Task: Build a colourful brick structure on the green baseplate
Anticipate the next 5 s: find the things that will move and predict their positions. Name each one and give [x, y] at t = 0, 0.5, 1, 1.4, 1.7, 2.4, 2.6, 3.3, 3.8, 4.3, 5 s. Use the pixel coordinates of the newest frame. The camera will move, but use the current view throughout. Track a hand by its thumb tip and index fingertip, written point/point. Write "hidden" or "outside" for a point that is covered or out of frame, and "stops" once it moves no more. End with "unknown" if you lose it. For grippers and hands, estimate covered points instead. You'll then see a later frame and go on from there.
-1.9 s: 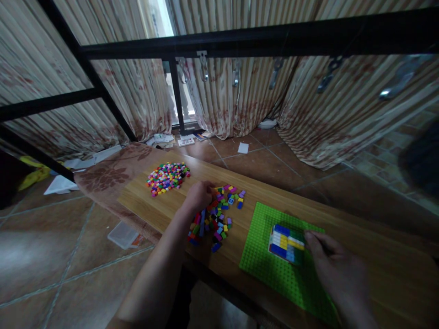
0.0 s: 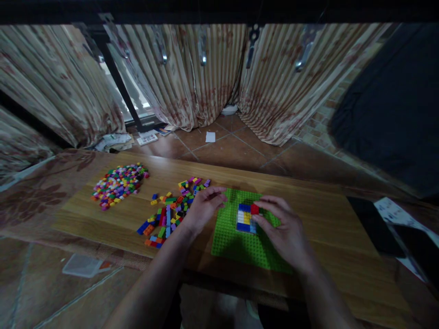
red square brick: [254, 209] [248, 215] [248, 215] [248, 216] [247, 219] [244, 216] [243, 213] [242, 214] [244, 214] stops
left hand: [229, 197]/[229, 193] [238, 207]/[240, 202] [241, 211]/[241, 202] [238, 208]/[241, 202] [237, 208]/[241, 203] [236, 210]/[242, 206] [237, 210]/[242, 206] [236, 211]/[243, 209] [238, 212]/[243, 209] stops
right hand: [255, 215]/[252, 205] [249, 220]/[246, 212] [253, 220]/[252, 207] [250, 221]/[245, 211] [253, 222]/[243, 214] [249, 218]/[241, 216] [248, 216]/[244, 215] [246, 216]/[244, 214] [249, 217]/[248, 215] [250, 215]/[249, 212] [251, 212]/[251, 207]

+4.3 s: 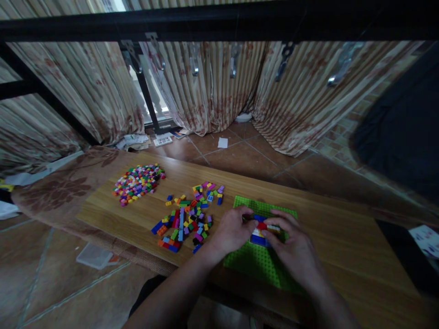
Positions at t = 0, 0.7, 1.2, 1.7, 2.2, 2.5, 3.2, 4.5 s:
left hand: [255, 222]/[257, 217] [256, 222]/[259, 220] [256, 224]/[259, 221] [233, 210]/[239, 210] [209, 221]/[209, 221] [210, 215]/[213, 216] [255, 223]/[257, 222] [254, 224]/[258, 225]
right hand: [266, 228]/[265, 224] [267, 224]/[266, 218] [265, 224]/[266, 220] [278, 217]/[278, 217] [281, 217]/[278, 216] [285, 216]/[280, 216] [284, 218]/[276, 217] [280, 219]/[273, 218]

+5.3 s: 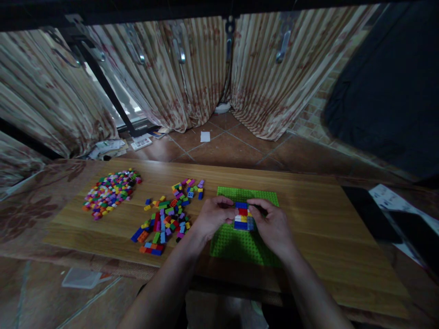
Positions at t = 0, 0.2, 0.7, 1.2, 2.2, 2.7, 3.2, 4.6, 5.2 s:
long light blue brick: [163, 225] [163, 225] [163, 225] [163, 225] [163, 225] [163, 225] hidden hidden [150, 216]
left hand: [242, 213]/[235, 207] [245, 213]/[236, 207] [241, 211]/[235, 206] [235, 209]/[241, 205] [130, 184]/[135, 182] [106, 191]/[110, 188] [119, 197]/[125, 195] [154, 233]/[156, 218] [149, 220]/[154, 212]
right hand: [251, 207]/[246, 203] [251, 207]/[246, 203] [259, 202]/[254, 199] [258, 204]/[253, 208] [178, 262]/[171, 259] [150, 264]/[144, 262] [174, 231]/[168, 228] [175, 229]/[170, 226] [172, 227]/[169, 221]

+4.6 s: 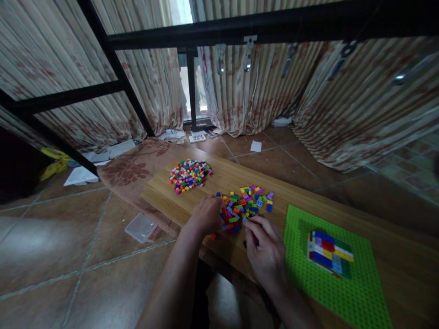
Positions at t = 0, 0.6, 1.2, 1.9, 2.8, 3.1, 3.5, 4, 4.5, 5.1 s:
long red brick: hidden [232, 209] [271, 211] hidden hidden [291, 223] [292, 224] [296, 223] [294, 219] [293, 229]
long light blue brick: hidden [230, 206] [272, 210] hidden hidden [279, 212] hidden hidden hidden hidden
left hand: [223, 223]/[224, 209] [228, 210]/[233, 204] [271, 206]/[271, 214] [285, 215]/[283, 223] [287, 214]/[287, 223] [275, 203]/[277, 218] [264, 202]/[258, 207] [236, 191]/[236, 190] [235, 200]/[237, 199] [261, 198]/[266, 197]
right hand: [249, 228]/[243, 223] [251, 225]/[246, 219] [276, 215]/[267, 215] [292, 215]/[282, 222] [299, 217]/[293, 224] [306, 215]/[296, 222] [305, 216]/[302, 214] [309, 218]/[306, 217] [303, 222]/[303, 217] [304, 223]/[295, 221]

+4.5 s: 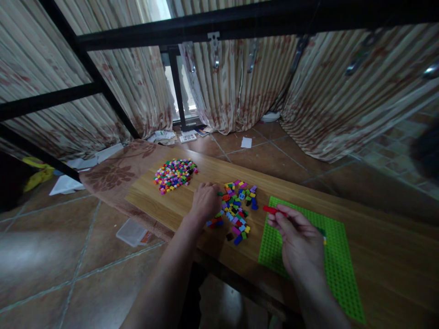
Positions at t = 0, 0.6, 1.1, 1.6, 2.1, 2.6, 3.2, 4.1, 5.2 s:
long red brick: [270, 210] [269, 219] [266, 243] [266, 228] [268, 228] [253, 221] [240, 214] stops
dark green square brick: hidden [237, 187] [262, 210] [259, 209] [260, 208] [256, 200] [265, 202] [301, 234] [305, 235]
lime green brick: hidden [239, 193] [256, 214] [255, 213] [254, 212] [220, 187] [223, 195] hidden hidden
left hand: [218, 196]/[221, 195] [237, 192]/[244, 191] [261, 206]/[259, 207] [263, 206]/[254, 214] [262, 203]/[253, 212] [218, 183]/[224, 187] [224, 187]/[232, 190] [297, 229]/[294, 238] [300, 230]/[296, 236]
right hand: [277, 212]/[278, 207] [276, 213]/[270, 212] [257, 213]/[255, 215] [257, 214]/[253, 212] [259, 211]/[255, 210] [255, 203]/[253, 207] [264, 208]/[264, 202] [304, 239]/[304, 234] [314, 239]/[308, 239]

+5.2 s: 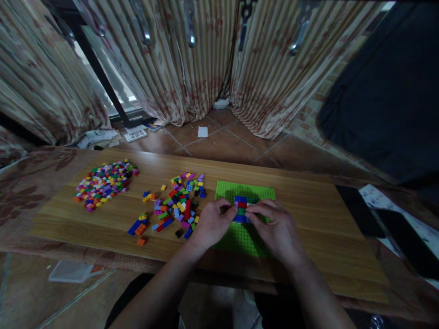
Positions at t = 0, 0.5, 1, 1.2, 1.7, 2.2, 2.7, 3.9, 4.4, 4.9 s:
lime green brick: hidden hidden hidden hidden hidden hidden hidden [242, 207] [271, 213] [252, 213]
left hand: [238, 208]/[237, 214] [237, 208]/[238, 211] [238, 208]/[238, 212] [238, 209]/[238, 212] [237, 209]/[237, 210] [237, 209]/[237, 210] [237, 209]/[237, 213] [226, 187]/[241, 191] [242, 209]/[238, 202] [241, 210]/[236, 202]
right hand: [248, 212]/[245, 214] [246, 213]/[243, 215] [246, 214]/[243, 216] [246, 214]/[243, 216] [246, 213]/[243, 217] [246, 213]/[242, 218] [247, 212]/[241, 215] [246, 213]/[243, 206] [267, 216]/[266, 210] [254, 217]/[252, 209]

